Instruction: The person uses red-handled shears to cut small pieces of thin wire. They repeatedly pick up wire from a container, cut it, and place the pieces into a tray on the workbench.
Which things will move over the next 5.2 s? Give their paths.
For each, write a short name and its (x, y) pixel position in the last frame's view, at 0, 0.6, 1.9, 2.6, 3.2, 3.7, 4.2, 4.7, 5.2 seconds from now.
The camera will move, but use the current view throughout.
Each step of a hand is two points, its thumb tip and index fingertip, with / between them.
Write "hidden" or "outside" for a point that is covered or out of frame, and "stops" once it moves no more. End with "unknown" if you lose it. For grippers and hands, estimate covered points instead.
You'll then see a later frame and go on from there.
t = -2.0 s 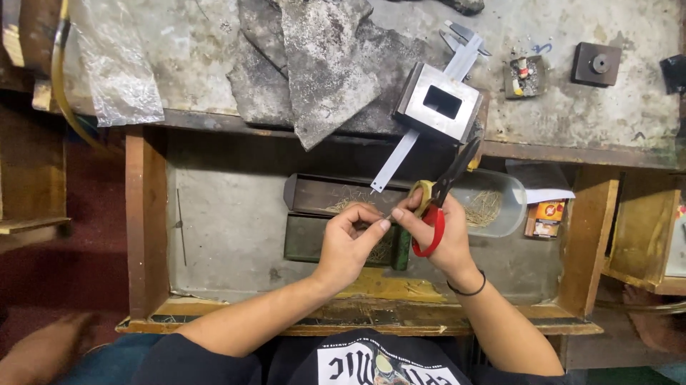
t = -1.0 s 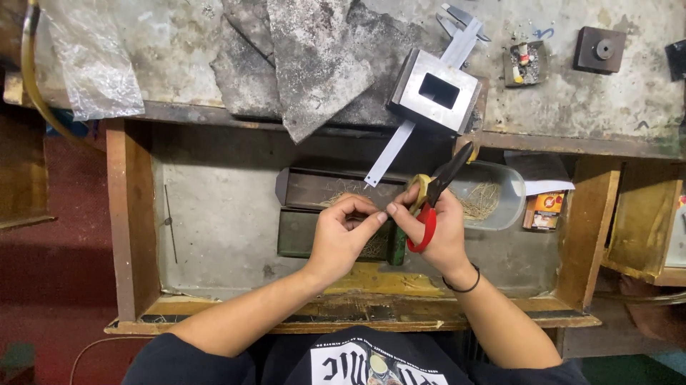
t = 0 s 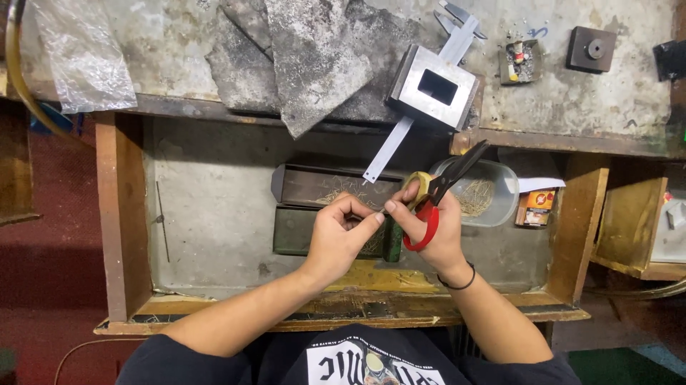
shears with red and yellow handles: (438, 189) (464, 177) (451, 179) (460, 200) (446, 228) (428, 220) (421, 219) (415, 219) (412, 215)
first small bunch of thin wires: (384, 212) (362, 191) stops
left hand: (379, 215)/(375, 216) (361, 197)/(356, 204) stops
right hand: (388, 201)/(406, 198) (417, 188)/(432, 186) (412, 195)/(422, 185) (435, 210)/(454, 206) (436, 245)/(443, 237) (427, 244)/(437, 230) (420, 244)/(431, 232) (411, 241)/(420, 230) (407, 239)/(418, 228)

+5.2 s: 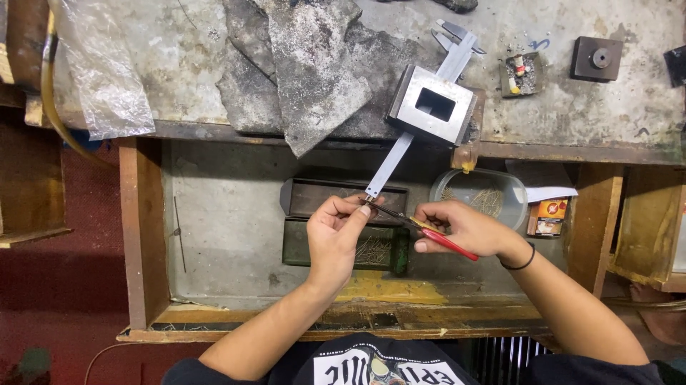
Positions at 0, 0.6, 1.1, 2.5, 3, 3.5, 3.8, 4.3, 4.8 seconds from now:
shears with red and yellow handles: (418, 225) (414, 242) (404, 249) (580, 213) (574, 203) (577, 199) stops
first small bunch of thin wires: (369, 201) (366, 215) (360, 220) (488, 210) hidden hidden hidden hidden hidden
left hand: (367, 208)/(363, 211) (368, 219)/(363, 225) (361, 224)/(358, 230) (468, 218)/(479, 213) (461, 197)/(463, 201) (469, 201)/(478, 196) (472, 206)/(472, 198) (479, 203)/(479, 201) (475, 198)/(475, 199)
right hand: (413, 249)/(425, 238) (405, 264)/(429, 261) (396, 267)/(418, 270) (548, 209)/(562, 209) (553, 198)/(565, 202) (559, 194)/(582, 210) (559, 195)/(587, 214) stops

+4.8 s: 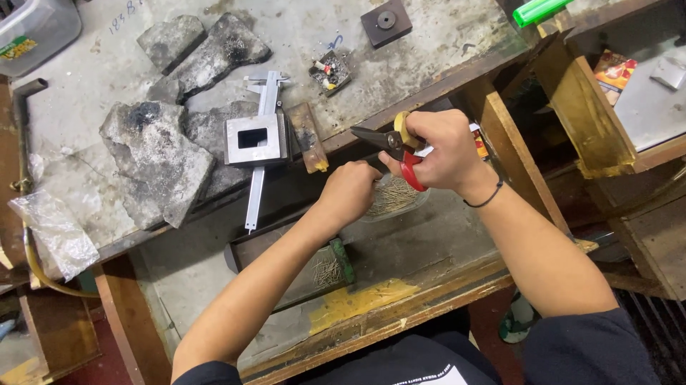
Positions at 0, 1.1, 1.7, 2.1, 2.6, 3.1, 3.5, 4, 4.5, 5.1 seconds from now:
shears with red and yellow handles: (397, 144) (375, 159) (376, 158) (390, 142) (362, 178) (289, 283) (281, 279) (288, 276) (287, 282) (272, 288)
second small bunch of thin wires: hidden (378, 178) (380, 178) (382, 181) (371, 201) (282, 252) (260, 255) stops
left hand: (371, 183)/(377, 183) (374, 179)/(381, 176) (379, 177)/(385, 175) (375, 187)/(384, 179) (373, 207)/(374, 196) (289, 251)/(291, 242) (264, 260)/(267, 251) (266, 261)/(269, 250) (271, 261)/(271, 252) (275, 260)/(277, 251)
right hand: (385, 150)/(416, 151) (403, 172)/(385, 153) (398, 174)/(388, 159) (406, 164)/(403, 150) (387, 200)/(379, 184) (265, 274)/(279, 265) (259, 273)/(269, 268) (267, 267)/(277, 266) (267, 269)/(277, 269) (250, 272)/(266, 270)

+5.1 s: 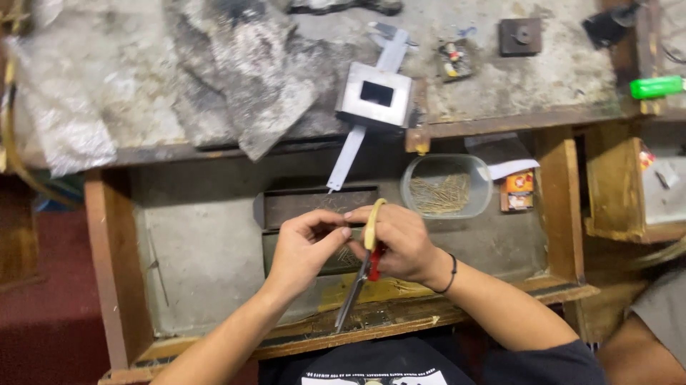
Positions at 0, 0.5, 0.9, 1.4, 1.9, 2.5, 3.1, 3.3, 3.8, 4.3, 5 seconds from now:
shears with red and yellow handles: (368, 262) (372, 262) (372, 257) (372, 255) (391, 210) (389, 203) (377, 194) (375, 191) (423, 188) (416, 191) (416, 192)
second small bunch of thin wires: (348, 227) (352, 225) (347, 223) (352, 226) (354, 226) (355, 225) (343, 223) (341, 221) (333, 209) (333, 201) (333, 199)
left hand: (349, 231)/(350, 222) (353, 231)/(351, 220) (350, 230)/(349, 221) (353, 232)/(352, 226) (354, 232)/(355, 226) (354, 232)/(353, 229) (344, 228)/(345, 230) (342, 227)/(343, 230) (337, 217)/(331, 222) (335, 209)/(330, 213) (336, 208)/(330, 212)
right hand: (344, 239)/(362, 242) (350, 241)/(367, 241) (346, 241)/(362, 239) (349, 236)/(362, 235) (357, 232)/(372, 222) (357, 222)/(370, 214) (342, 216)/(356, 208) (340, 216)/(354, 208) (387, 198)/(402, 194) stops

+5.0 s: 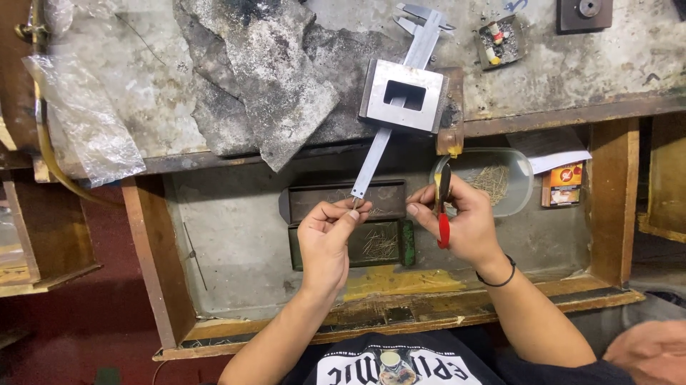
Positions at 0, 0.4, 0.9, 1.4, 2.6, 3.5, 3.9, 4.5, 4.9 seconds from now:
shears with red and yellow handles: (443, 199) (452, 202) (443, 224) (426, 228) (412, 223) (411, 244) (407, 255) (402, 253) (401, 251)
second small bunch of thin wires: (355, 203) (356, 204) (356, 204) (357, 205) (354, 205) (352, 226) (351, 236) (349, 233) (348, 231)
left hand: (358, 212)/(352, 216) (358, 213)/(352, 217) (358, 212)/(352, 216) (359, 213)/(353, 215) (357, 213)/(351, 216) (354, 232)/(348, 236) (355, 239)/(349, 245) stops
right hand: (408, 205)/(423, 203) (424, 218)/(438, 205) (439, 245)/(454, 233) (427, 252)/(446, 241) (408, 246)/(428, 237) (410, 264)/(434, 260) (402, 273)/(424, 272) (398, 270)/(420, 270) (396, 269)/(418, 269)

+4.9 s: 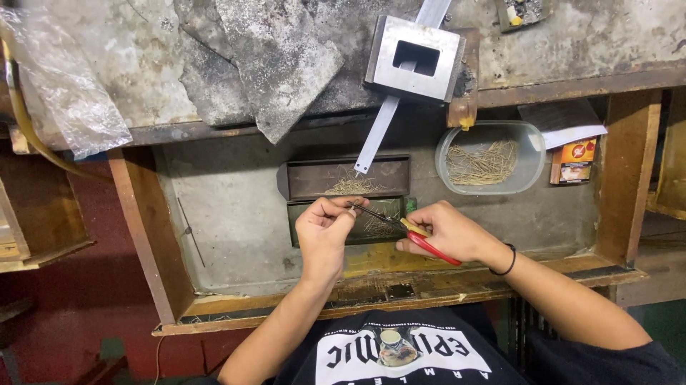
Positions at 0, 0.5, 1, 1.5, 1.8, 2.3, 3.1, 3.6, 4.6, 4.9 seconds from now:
second small bunch of thin wires: (353, 206) (353, 196) (354, 187) (353, 183) (354, 187) (353, 198) (354, 200) (354, 201) (355, 206) (358, 208)
left hand: (356, 212)/(349, 219) (353, 202)/(349, 205) (356, 196)/(351, 199) (352, 194)/(351, 197) (354, 199)/(349, 204) (354, 205)/(348, 210) (354, 206)/(349, 213) (356, 207)/(351, 212) (356, 210)/(349, 217) (361, 215)/(352, 221)

